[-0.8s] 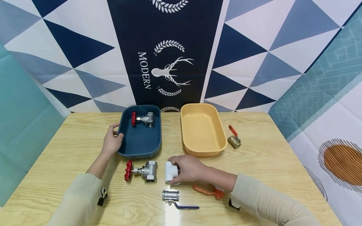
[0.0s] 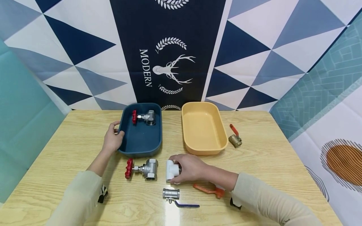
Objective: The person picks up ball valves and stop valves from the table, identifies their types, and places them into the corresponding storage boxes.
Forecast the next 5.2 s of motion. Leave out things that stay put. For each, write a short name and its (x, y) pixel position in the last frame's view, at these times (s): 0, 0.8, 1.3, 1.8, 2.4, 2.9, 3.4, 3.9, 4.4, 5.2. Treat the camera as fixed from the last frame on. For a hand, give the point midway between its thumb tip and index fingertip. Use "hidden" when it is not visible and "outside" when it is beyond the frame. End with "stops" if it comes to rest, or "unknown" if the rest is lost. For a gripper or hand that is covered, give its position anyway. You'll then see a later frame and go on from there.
white plastic stop valve with red handwheel: (175, 169) (172, 163) (170, 158) (169, 152) (165, 147) (161, 142) (159, 139) (156, 136) (153, 134) (147, 130)
right hand: (175, 171) (173, 163) (171, 158) (168, 153) (166, 147) (161, 142) (159, 140) (156, 135) (153, 133) (147, 129)

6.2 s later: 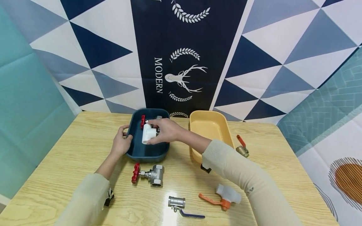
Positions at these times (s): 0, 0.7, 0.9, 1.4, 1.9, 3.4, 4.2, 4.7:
white plastic stop valve with red handwheel: (152, 133) (149, 131) (149, 131) (148, 133) (148, 133) (148, 136) (145, 136) (145, 135)

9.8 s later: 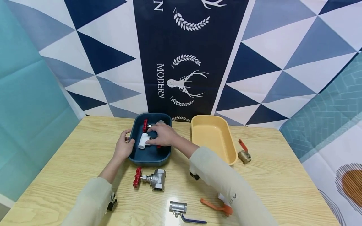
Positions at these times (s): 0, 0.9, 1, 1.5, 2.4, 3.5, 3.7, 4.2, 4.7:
right hand: (153, 137) (157, 141) (157, 142) (158, 145) (161, 159) (163, 172) (164, 172) (163, 175) (163, 178)

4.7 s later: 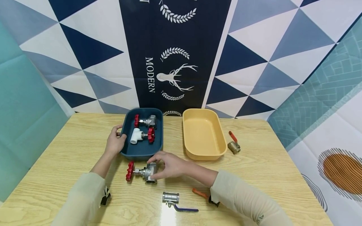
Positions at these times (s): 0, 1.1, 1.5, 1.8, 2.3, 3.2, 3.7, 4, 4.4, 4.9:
large steel stop valve with red handwheel: (144, 172) (144, 172) (143, 172) (143, 172) (143, 172) (143, 174) (146, 173) (146, 171) (145, 169) (144, 162)
right hand: (155, 171) (147, 177) (146, 177) (146, 177) (146, 177) (148, 179) (150, 177) (150, 176) (149, 174) (149, 167)

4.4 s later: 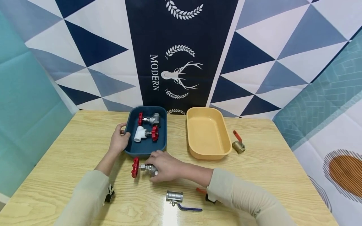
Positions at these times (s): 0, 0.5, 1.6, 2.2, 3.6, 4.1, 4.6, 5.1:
large steel stop valve with red handwheel: (149, 168) (149, 161) (151, 146) (149, 141) (149, 138) (148, 140) stops
right hand: (153, 173) (153, 166) (155, 151) (155, 145) (153, 142) (153, 144) stops

